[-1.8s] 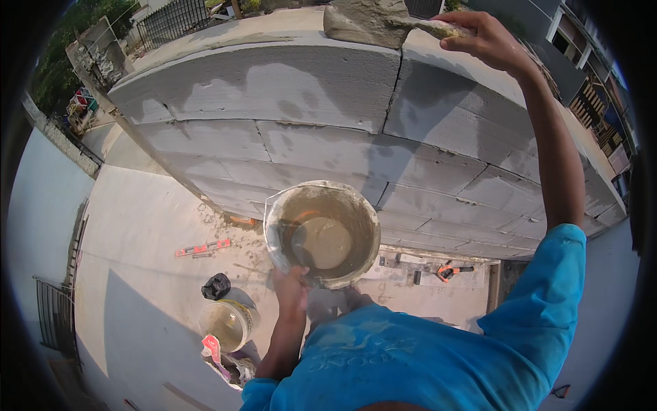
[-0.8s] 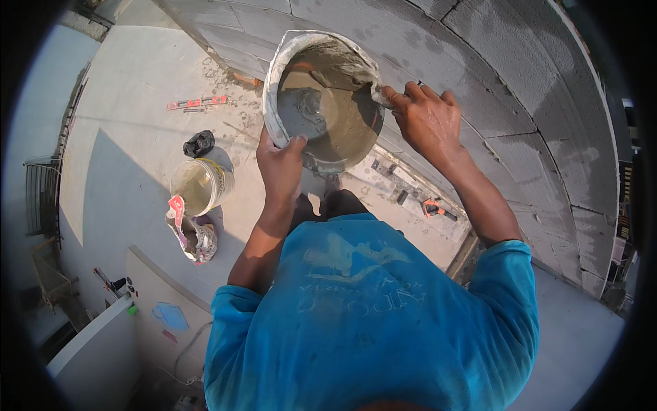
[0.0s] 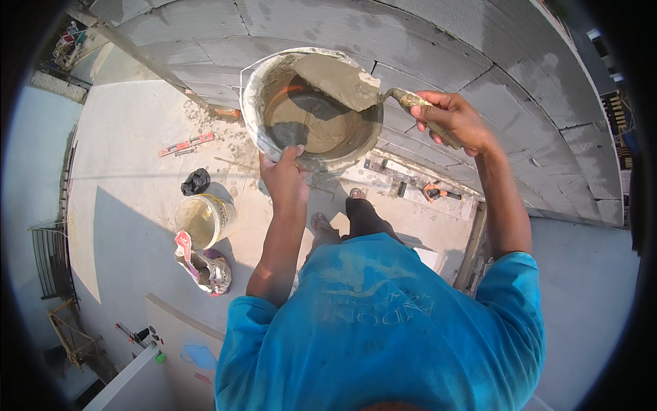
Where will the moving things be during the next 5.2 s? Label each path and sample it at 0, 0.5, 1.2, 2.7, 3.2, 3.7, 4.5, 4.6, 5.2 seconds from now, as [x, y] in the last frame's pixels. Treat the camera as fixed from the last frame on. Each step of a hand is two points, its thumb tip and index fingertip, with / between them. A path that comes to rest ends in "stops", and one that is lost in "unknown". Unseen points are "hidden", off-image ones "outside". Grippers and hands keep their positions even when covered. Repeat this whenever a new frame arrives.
small orange mortar bucket: [313, 110] [346, 112] [327, 135] [397, 134] [419, 143] [460, 144] [453, 154] [446, 156] [444, 154]
wooden-handled trowel: [361, 90] outside hidden [422, 116] [424, 157] [574, 114] [563, 11] outside [564, 17]
left hand: [298, 148]/[277, 133] [327, 158]/[307, 136] [321, 182]/[298, 165] [385, 166]/[366, 141] [408, 182]/[382, 157] [447, 180]/[427, 159] [445, 194]/[425, 172] [437, 196]/[417, 173] [431, 188]/[414, 165]

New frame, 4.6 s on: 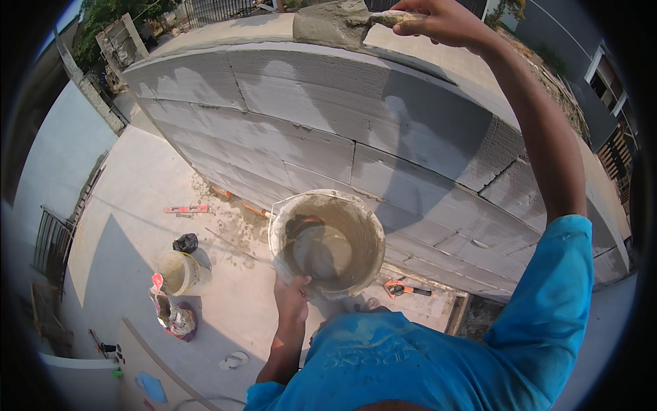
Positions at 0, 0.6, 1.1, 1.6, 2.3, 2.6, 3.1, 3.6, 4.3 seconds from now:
small orange mortar bucket: [326, 244] [329, 242] [386, 247] [449, 279] [457, 278] [458, 275] [447, 288] [429, 296] [421, 290]
wooden-handled trowel: [353, 24] [418, 39] [471, 64] [397, 251] [431, 228] [503, 143] [474, 63] [451, 51] [520, 74]
left hand: [307, 279]/[295, 257] [306, 272]/[298, 251] [359, 276]/[347, 255] [443, 303]/[427, 292] [447, 309]/[428, 300] [442, 309]/[426, 295] [432, 322]/[413, 308] [417, 329]/[395, 315] [409, 323]/[390, 311]
right hand: [403, 28]/[401, 10] [478, 73]/[474, 41] [551, 134]/[551, 105] [472, 286]/[468, 273] [523, 276]/[512, 264] [605, 222]/[591, 222] [571, 135]/[563, 110] [568, 138]/[563, 108] [600, 180]/[603, 153]

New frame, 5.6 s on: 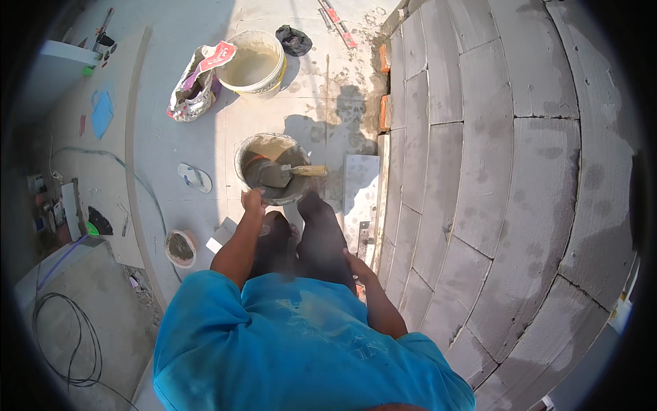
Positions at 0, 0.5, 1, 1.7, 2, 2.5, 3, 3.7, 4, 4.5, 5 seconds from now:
small orange mortar bucket: [273, 169] [303, 91] [309, 86] stops
wooden-handled mallet: hidden hidden [278, 297] [264, 307] [240, 299] [230, 255] [229, 269] stops
yellow and black tape measure: [217, 300] [217, 300] [217, 300] [217, 300] [217, 300] [217, 300] [217, 300] [209, 257] stops
large white concrete block: [258, 291] [258, 291] [258, 291] [258, 291] [258, 291] [258, 291] [258, 291] [253, 289] [257, 277] [256, 285] [257, 273]
left hand: [261, 191]/[252, 187] [286, 103]/[285, 103] [298, 97]/[288, 99] [316, 266]/[319, 261] [308, 292]/[316, 285] [314, 296]/[316, 286] [318, 293]/[320, 282] [317, 291]/[315, 284] [312, 294]/[313, 284] [308, 313]/[319, 297] [301, 292]/[307, 304]
right hand: [344, 251]/[343, 257] [278, 234]/[280, 246] [222, 224]/[218, 237] [251, 294]/[251, 299] [234, 282]/[231, 286] [224, 247]/[224, 248] [223, 290]/[214, 296] [205, 261]/[199, 256] [197, 290]/[197, 276] [209, 314]/[201, 303] [208, 299]/[218, 314]

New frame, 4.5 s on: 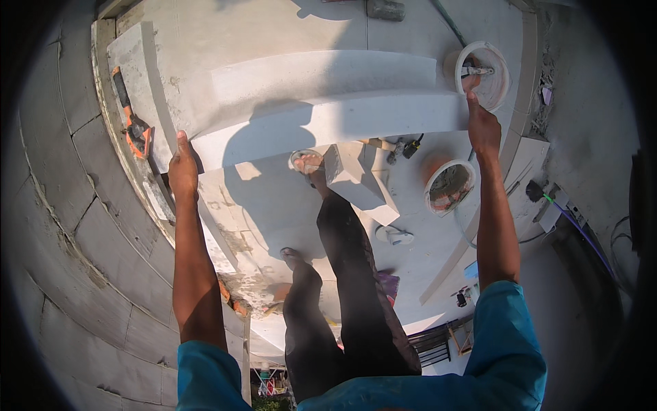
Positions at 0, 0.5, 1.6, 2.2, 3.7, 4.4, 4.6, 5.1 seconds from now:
large white concrete block: [326, 118] [325, 121] outside outside outside stops
left hand: [182, 131]/[183, 147] [218, 167]/[196, 139] outside outside outside outside outside outside
right hand: [467, 95]/[471, 106] [449, 124]/[446, 89] outside outside unknown

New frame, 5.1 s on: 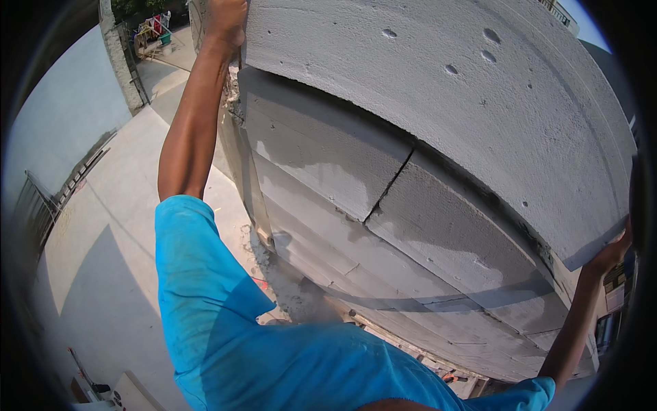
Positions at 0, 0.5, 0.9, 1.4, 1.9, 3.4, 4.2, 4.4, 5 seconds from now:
large white concrete block: [452, 92] [446, 100] [436, 96] [439, 88] [450, 87] [460, 121] [479, 109] [472, 109] [462, 95]
left hand: outside outside outside outside outside [228, 67]/[217, 53] [233, 74]/[223, 57] [246, 75]/[241, 56] [253, 74]/[239, 55]
right hand: [628, 227]/[626, 206] [618, 238]/[621, 215] [610, 237]/[611, 214] [608, 230]/[604, 207] [607, 231]/[603, 213] [601, 219]/[599, 199] [605, 217]/[596, 186] [604, 220]/[592, 198] [601, 220]/[590, 201]

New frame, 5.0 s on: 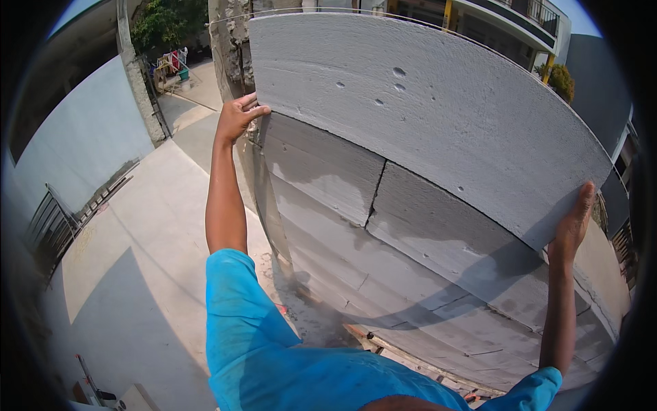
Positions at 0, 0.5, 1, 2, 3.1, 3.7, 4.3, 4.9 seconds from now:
large white concrete block: [431, 108] [446, 111] [446, 111] [446, 111] [446, 111] [446, 111] [446, 111] [458, 122]
left hand: [270, 110]/[257, 94] [214, 153]/[214, 145] [354, 359]/[367, 357] outside outside [385, 394]/[381, 388] [461, 178]/[426, 121] [444, 83]/[410, 37]
right hand: [590, 192]/[583, 182] [586, 297]/[596, 265] [410, 381]/[415, 370] outside outside outside unknown

